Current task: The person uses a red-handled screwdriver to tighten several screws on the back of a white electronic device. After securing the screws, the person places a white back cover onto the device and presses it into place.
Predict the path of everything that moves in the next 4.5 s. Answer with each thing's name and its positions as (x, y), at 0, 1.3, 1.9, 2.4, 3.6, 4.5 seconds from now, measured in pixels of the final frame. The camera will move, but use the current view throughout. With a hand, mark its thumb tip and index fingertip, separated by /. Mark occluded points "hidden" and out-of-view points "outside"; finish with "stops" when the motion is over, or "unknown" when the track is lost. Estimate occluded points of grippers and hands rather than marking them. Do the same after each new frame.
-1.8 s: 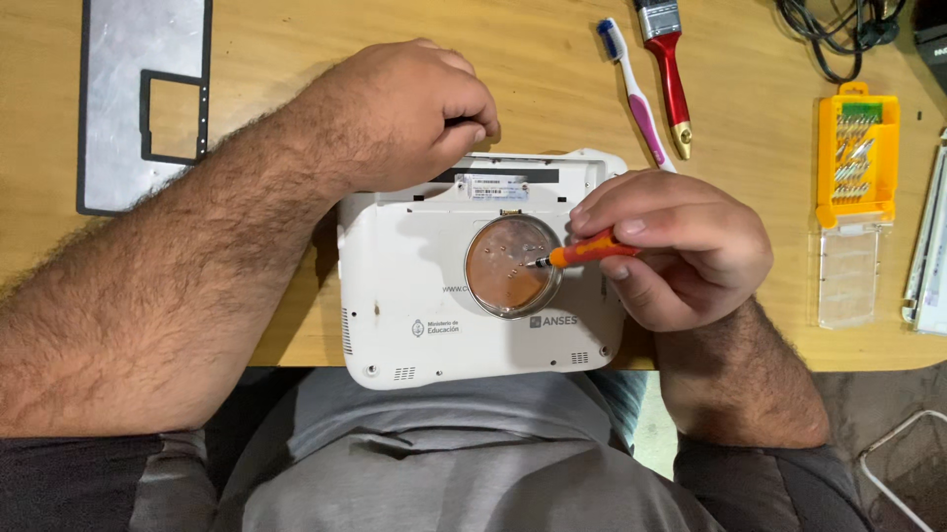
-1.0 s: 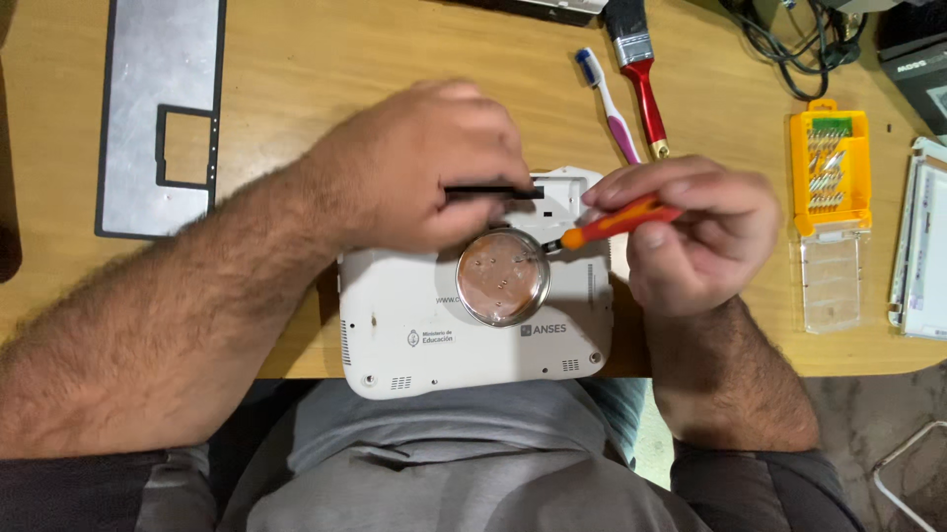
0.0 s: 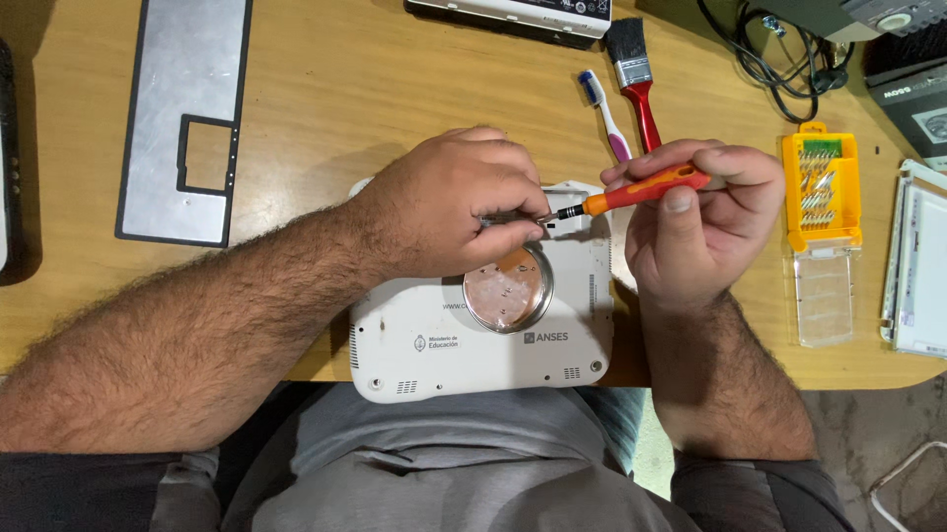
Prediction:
red and orange screwdriver: (627, 195) (606, 227) (569, 195) (529, 186) (513, 180) (515, 179)
left hand: (539, 233)/(539, 221) (536, 231)/(525, 222) (461, 158)/(469, 162) (459, 166)/(462, 170) (455, 166)/(472, 171) (472, 172)/(470, 173)
right hand: (681, 190)/(709, 164) (628, 252)/(673, 219) (574, 206)/(608, 173) (541, 191)/(560, 165) (533, 182)/(527, 177) (515, 196)/(548, 188)

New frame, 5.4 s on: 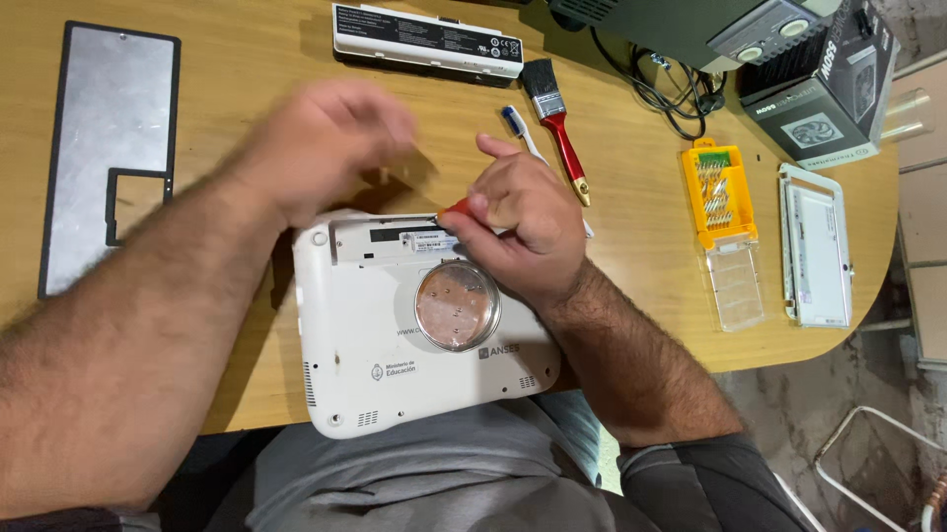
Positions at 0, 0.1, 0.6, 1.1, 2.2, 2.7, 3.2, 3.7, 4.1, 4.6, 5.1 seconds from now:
red and orange screwdriver: (460, 210) (464, 206) (455, 212) (448, 216) (449, 214) (498, 210) (481, 277) (547, 217) (546, 213) (543, 221) (535, 230)
left hand: (413, 141)/(411, 130) (310, 38)/(340, 48) (393, 130)/(391, 133) (400, 155)/(394, 151) (397, 163)/(397, 157) (394, 167)/(398, 164) (398, 169)/(398, 167) (452, 278)/(461, 251) (469, 263)/(467, 250) (469, 254)/(459, 250) (458, 252)/(442, 248)
right hand: (443, 214)/(488, 225) (463, 210)/(491, 217) (458, 212)/(475, 221) (450, 223)/(465, 215) (448, 220)/(468, 213) (509, 217)/(536, 196) (487, 286)/(501, 265) (575, 211)/(613, 187) (575, 211)/(613, 186) (563, 225)/(603, 203) (546, 234)/(594, 217)

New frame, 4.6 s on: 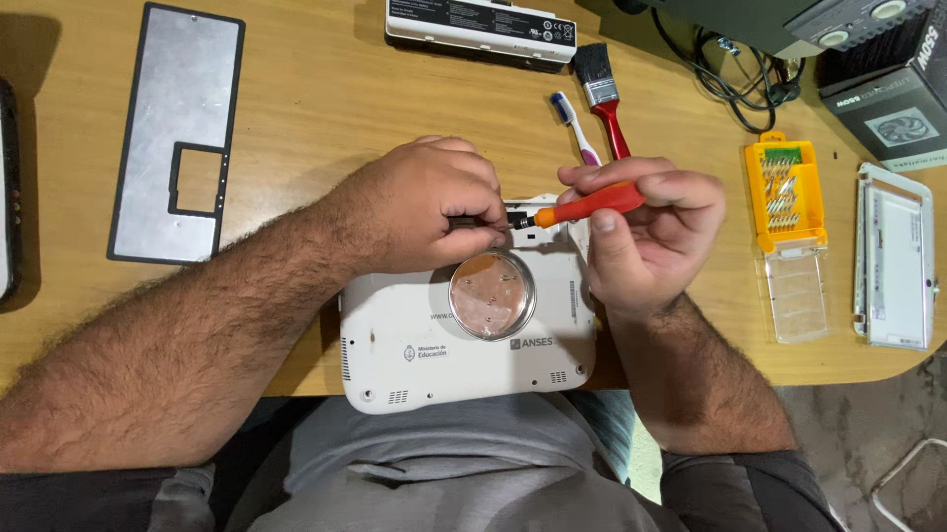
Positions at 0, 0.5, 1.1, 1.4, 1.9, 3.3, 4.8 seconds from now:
red and orange screwdriver: (586, 207) (577, 216) (577, 221) (578, 219) (575, 229) (576, 206) (538, 195)
left hand: (507, 239)/(497, 235) (496, 237)/(479, 232) (495, 241)/(485, 239) (496, 238)/(485, 235) (501, 233)/(497, 233) (427, 78)/(422, 104) (442, 195)/(463, 192)
right hand: (607, 212)/(652, 190) (588, 221)/(641, 205) (592, 231)/(636, 214) (597, 229)/(641, 212) (580, 243)/(633, 224) (574, 212)/(614, 193) (550, 192)/(566, 194)

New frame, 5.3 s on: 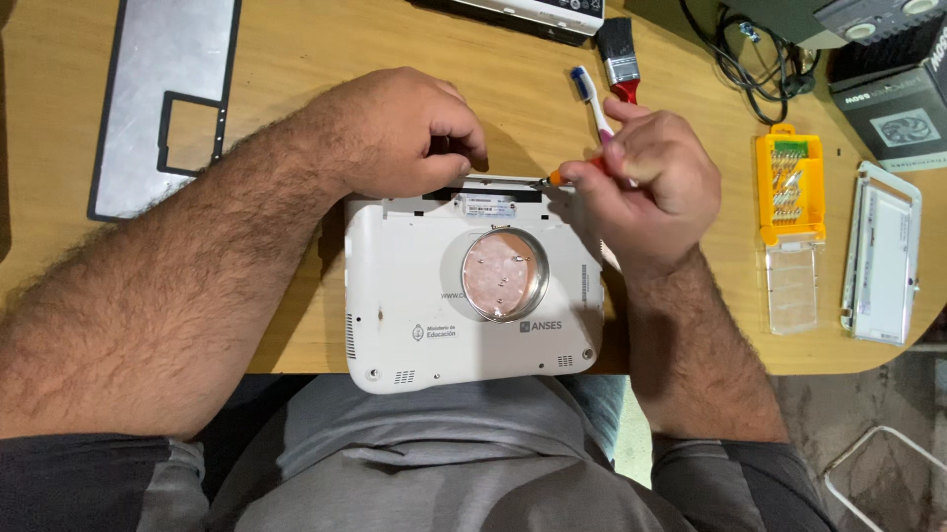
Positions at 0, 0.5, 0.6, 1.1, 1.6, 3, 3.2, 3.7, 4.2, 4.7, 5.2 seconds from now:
red and orange screwdriver: (568, 173) (569, 169) (569, 171) (581, 175) (578, 167) (573, 173) (577, 171) (579, 171) (577, 290) (541, 285) (627, 199)
left hand: (459, 163)/(479, 161) (458, 165)/(480, 162) (459, 164)/(481, 159) (465, 163)/(473, 157) (467, 165)/(475, 159) (459, 165)/(479, 160) (459, 166)/(479, 161) (474, 171)/(491, 154) (465, 327)/(532, 231) (474, 326)/(521, 247) (517, 276)/(524, 253)
right hand: (563, 166)/(617, 182) (585, 169)/(599, 170) (563, 170)/(594, 172) (556, 176)/(595, 173) (575, 173)/(593, 149) (564, 177)/(592, 170) (564, 173)/(601, 169) (567, 172)/(605, 165) (586, 312)/(606, 288) (540, 297)/(557, 277) (673, 191)/(703, 161)

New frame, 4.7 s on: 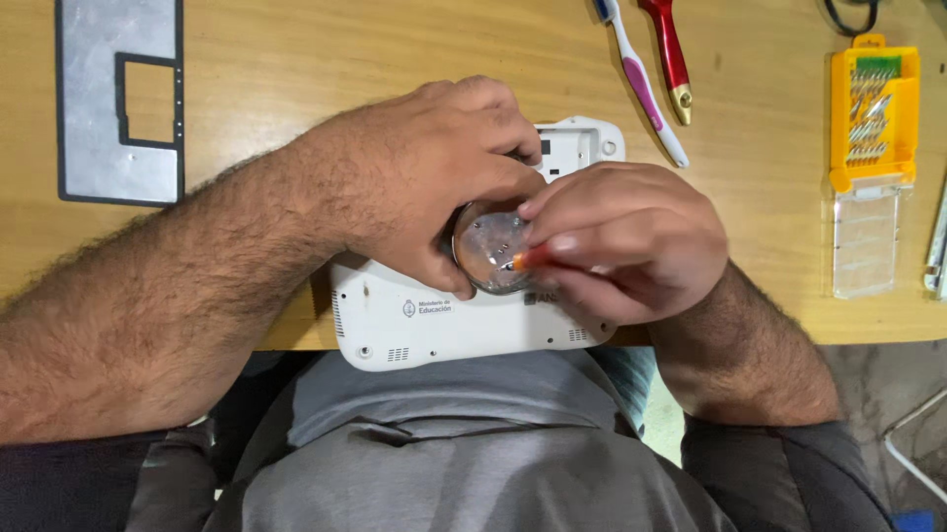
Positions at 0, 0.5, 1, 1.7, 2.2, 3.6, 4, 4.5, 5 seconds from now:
red and orange screwdriver: (533, 257) (641, 145) (634, 153) (627, 174) (632, 176) (619, 191) (617, 194) (627, 204) (637, 215)
left hand: (470, 299)/(522, 209) (510, 245)/(517, 218) (523, 217)/(517, 211) (525, 200)/(522, 193) (522, 194)/(519, 188) (517, 212)/(512, 202) (512, 205)/(514, 200) (522, 207)/(520, 201) (522, 206)/(522, 199)
right hand: (533, 270)/(548, 247) (700, 131)/(746, 87) (682, 144)/(738, 107) (650, 192)/(726, 155) (659, 192)/(735, 158) (642, 215)/(712, 173) (636, 223)/(705, 182) (638, 235)/(722, 207) (641, 248)/(736, 222)

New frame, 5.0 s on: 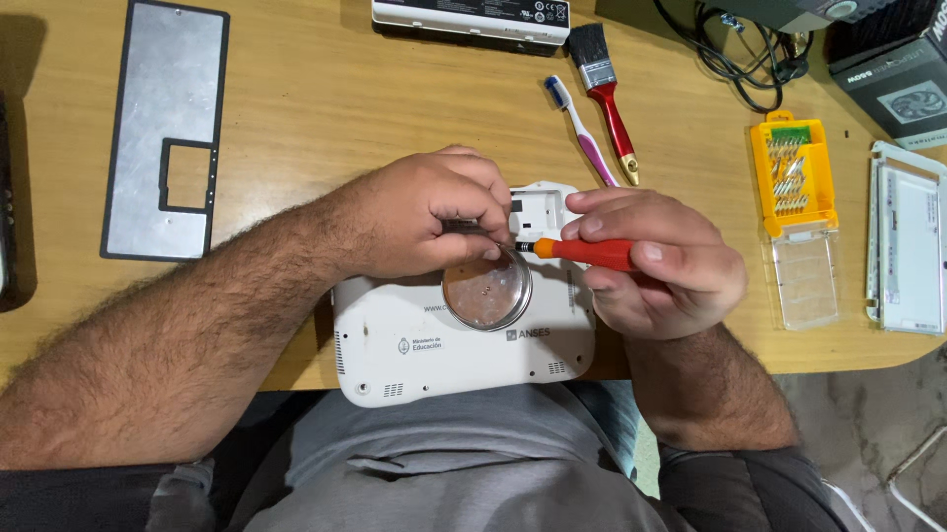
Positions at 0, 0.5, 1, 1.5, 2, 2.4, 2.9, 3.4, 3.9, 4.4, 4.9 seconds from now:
red and orange screwdriver: (583, 251) (582, 257) (571, 256) (564, 236) (432, 183) (432, 182) (424, 186) stops
left hand: (500, 252)/(499, 246) (501, 254)/(499, 246) (506, 253)/(499, 246) (477, 237)/(512, 176) (383, 200)/(398, 190) (380, 193)/(392, 198) (375, 195)/(388, 202) (376, 190)/(395, 192) (381, 194)/(400, 190) stops
right hand: (591, 278)/(650, 252) (590, 285)/(641, 263) (567, 278)/(622, 260) (567, 255)/(627, 233) (437, 198)/(439, 159) (442, 194)/(446, 163) (435, 199)/(437, 170) (442, 199)/(425, 160) (426, 179)/(471, 182) (418, 205)/(465, 182) (438, 196)/(436, 172)

